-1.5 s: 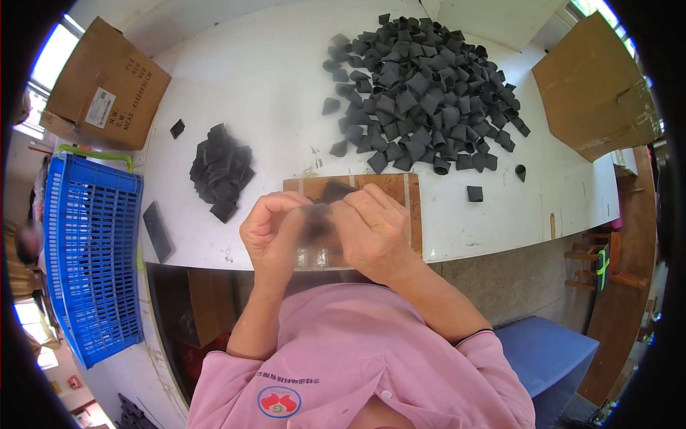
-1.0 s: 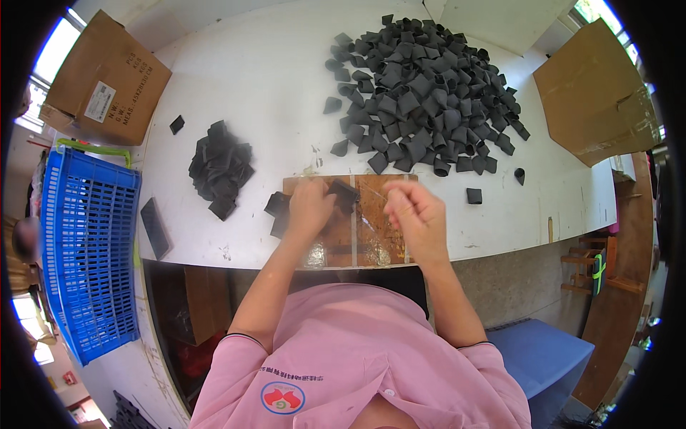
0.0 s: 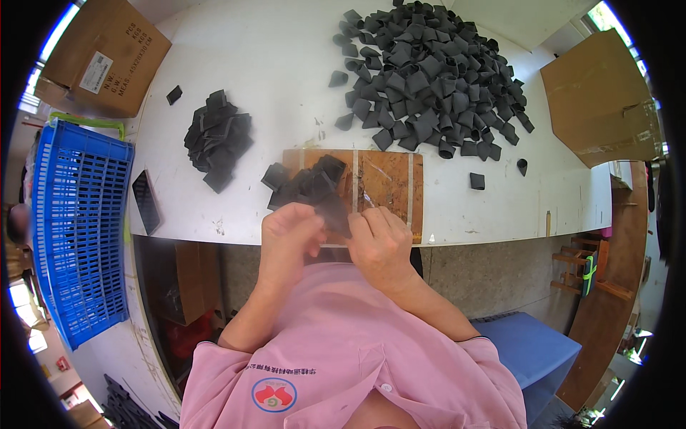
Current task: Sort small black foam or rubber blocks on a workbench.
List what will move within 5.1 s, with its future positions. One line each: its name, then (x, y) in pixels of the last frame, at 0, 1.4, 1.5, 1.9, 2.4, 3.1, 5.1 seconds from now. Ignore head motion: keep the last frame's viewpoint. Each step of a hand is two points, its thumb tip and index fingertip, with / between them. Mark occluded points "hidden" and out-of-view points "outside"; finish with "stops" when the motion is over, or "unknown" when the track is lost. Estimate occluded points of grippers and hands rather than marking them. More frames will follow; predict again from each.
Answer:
black fabric sleeve piece: (333, 213) (338, 192) (337, 188) (349, 185) (350, 183) (342, 180) (381, 47)
left hand: (318, 215)/(318, 221) (315, 181)/(328, 168) (318, 179)/(324, 165) (330, 180)/(335, 162) (333, 182)/(333, 178) (345, 181)/(340, 170) (325, 155)/(317, 148)
right hand: (351, 234)/(357, 228) (352, 186)/(353, 198) (367, 187)/(368, 196) (341, 203)/(358, 176) (349, 191)/(360, 187) (343, 192)/(356, 187) (383, 135)/(383, 134)

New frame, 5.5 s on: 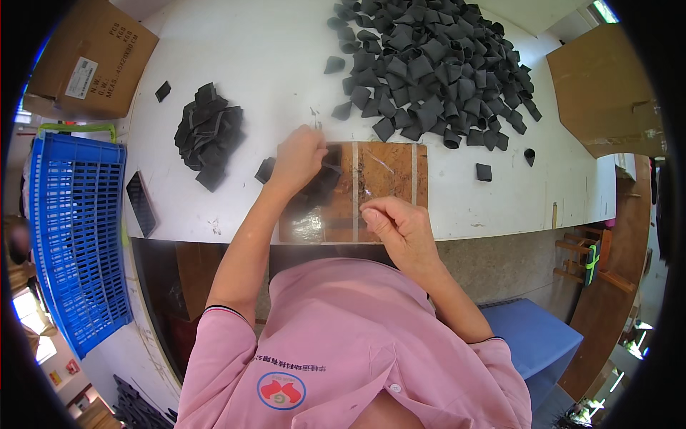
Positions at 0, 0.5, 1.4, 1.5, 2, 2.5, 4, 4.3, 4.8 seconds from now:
black fabric sleeve piece: hidden (313, 186) (338, 204) (339, 205) (345, 205) (336, 208) (339, 192) (355, 190) (322, 186)
left hand: (321, 150)/(318, 145) (298, 180)/(301, 182) (324, 209)/(325, 206) (325, 210)/(326, 207) (329, 208)/(326, 209) (326, 205)/(327, 207) (326, 187)/(329, 158) (337, 187)/(339, 157) (291, 174)/(298, 177)
right hand: (369, 213)/(369, 213) (310, 215)/(323, 197) (337, 226)/(346, 210) (339, 224)/(349, 210) (355, 213)/(362, 199) (351, 219)/(351, 206) (345, 177)/(351, 189) (360, 191)/(378, 170) (345, 191)/(356, 180)

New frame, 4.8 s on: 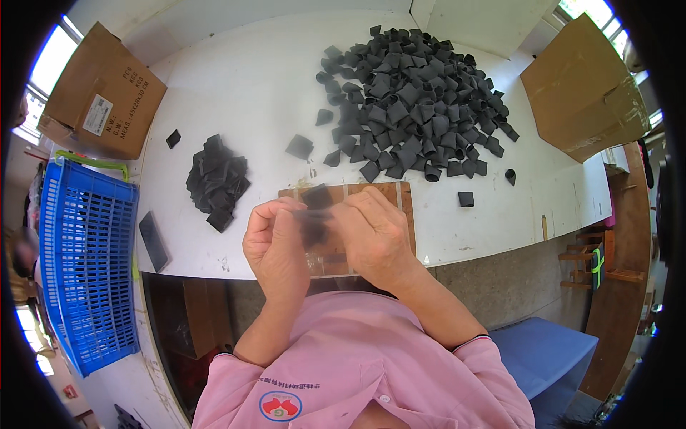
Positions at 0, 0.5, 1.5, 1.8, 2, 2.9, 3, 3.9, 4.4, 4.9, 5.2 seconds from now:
black fabric sleeve piece: (312, 220) (402, 79) hidden hidden hidden hidden hidden hidden hidden hidden hidden
black fabric sleeve piece: (299, 147) (299, 147) (343, 269) (338, 256) (342, 251) (336, 246) (335, 240) (336, 242) (335, 222) (335, 220) (310, 217)
left hand: (286, 211)/(292, 213) (292, 154)/(281, 149) (328, 269)/(329, 266) (339, 262)/(336, 262) (338, 257)/(337, 255) (323, 240)/(323, 241) (320, 239)/(322, 240) (318, 236)/(321, 226) (320, 214)/(315, 190) (319, 222)/(324, 212) (289, 216)/(294, 208)
right hand: (332, 224)/(339, 213) (380, 145)/(371, 149) (344, 259)/(340, 258) (347, 252)/(351, 246) (347, 254)/(352, 249) (346, 240)/(349, 235) (350, 241)/(353, 234) (347, 229)/(346, 246) (344, 208)/(349, 202) (326, 232)/(340, 210) (322, 233)/(334, 212)

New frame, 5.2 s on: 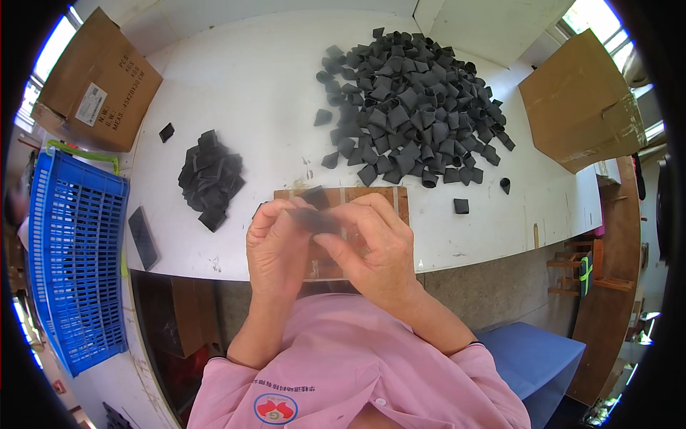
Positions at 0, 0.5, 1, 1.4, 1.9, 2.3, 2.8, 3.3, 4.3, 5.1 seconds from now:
black fabric sleeve piece: (313, 221) (326, 222) (332, 227) (330, 226) (331, 228) hidden hidden hidden hidden hidden
black fabric sleeve piece: (314, 197) (314, 197) (314, 197) (314, 197) (314, 197) (317, 200) (326, 249) (358, 266) (338, 247) (336, 225)
left hand: (290, 219)/(295, 211) (309, 218)/(309, 200) (325, 230)/(322, 222) (323, 227)/(321, 218) (318, 222)/(321, 212) (307, 193)/(302, 184) (320, 256)/(315, 255) (334, 257)/(335, 254) (332, 255)/(331, 239) (318, 218)/(312, 200)
right hand: (324, 238)/(337, 217) (337, 231)/(344, 223) (334, 235)/(334, 220) (337, 233)/(342, 224) (342, 234)/(345, 222) (367, 219)/(365, 216) (339, 259)/(337, 250) (362, 252)/(355, 254) (349, 241)/(347, 243) (345, 218)/(349, 216)

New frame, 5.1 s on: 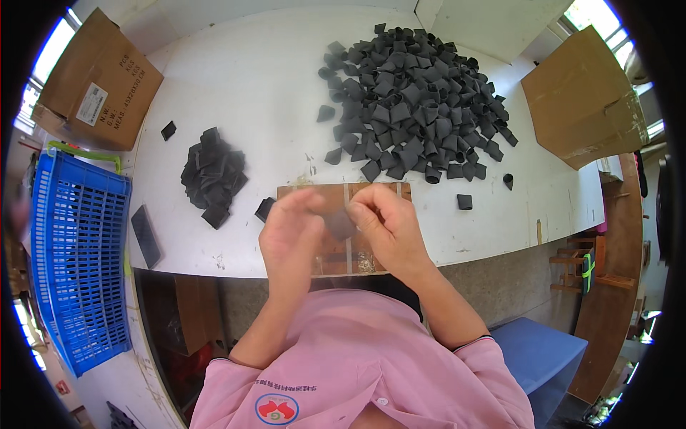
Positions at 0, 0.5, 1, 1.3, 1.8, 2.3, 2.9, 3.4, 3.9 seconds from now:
black fabric sleeve piece: (340, 223) (321, 219) (330, 221) (328, 223) (407, 108) hidden hidden hidden hidden
black fabric sleeve piece: (265, 209) (265, 209) (265, 209) (265, 209) (265, 209) (257, 201) (364, 255) (350, 247) (346, 243)
left hand: (321, 216)/(315, 197) (289, 210)/(297, 213) (317, 221)/(318, 215) (321, 221)/(315, 217) (259, 203)/(253, 195) (250, 207)/(248, 210) (337, 258)/(342, 247) (346, 254)/(342, 253) (334, 248)/(331, 234)
right hand: (349, 215)/(353, 213) (337, 232)/(346, 215) (346, 227)/(352, 220) (341, 230)/(351, 226) (399, 154)/(383, 167) (338, 267)/(338, 255) (374, 245)/(363, 242) (352, 254)/(361, 243) (358, 238)/(353, 240)

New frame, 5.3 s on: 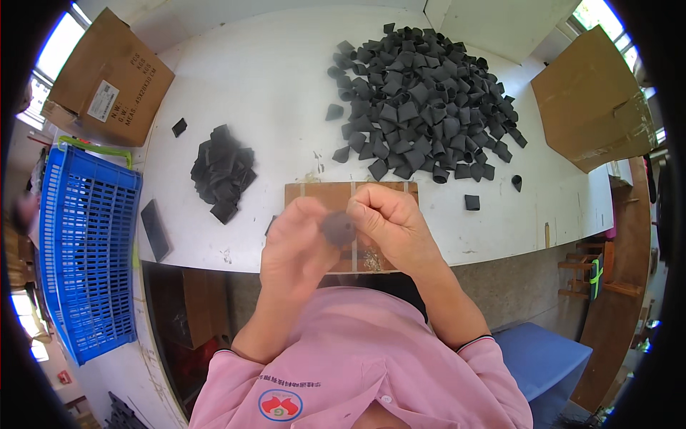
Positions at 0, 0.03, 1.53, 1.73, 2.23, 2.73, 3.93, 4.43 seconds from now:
black fabric sleeve piece: (277, 230) (277, 230) (277, 230) (273, 228) (333, 264) (343, 272) (339, 249) (330, 222)
left hand: (305, 223)/(320, 210) (306, 228)/(320, 214) (266, 251)/(266, 233) (265, 242)/(267, 227) (301, 266)/(308, 249) (325, 271)/(327, 267) (332, 252)/(329, 243) (314, 227)/(317, 207)
right hand: (349, 207)/(348, 223) (350, 211)/(350, 226) (345, 291)/(351, 288) (338, 286)/(345, 281) (341, 246)/(334, 251) (352, 255)/(349, 260) (351, 246)/(346, 245) (342, 206)/(346, 222)

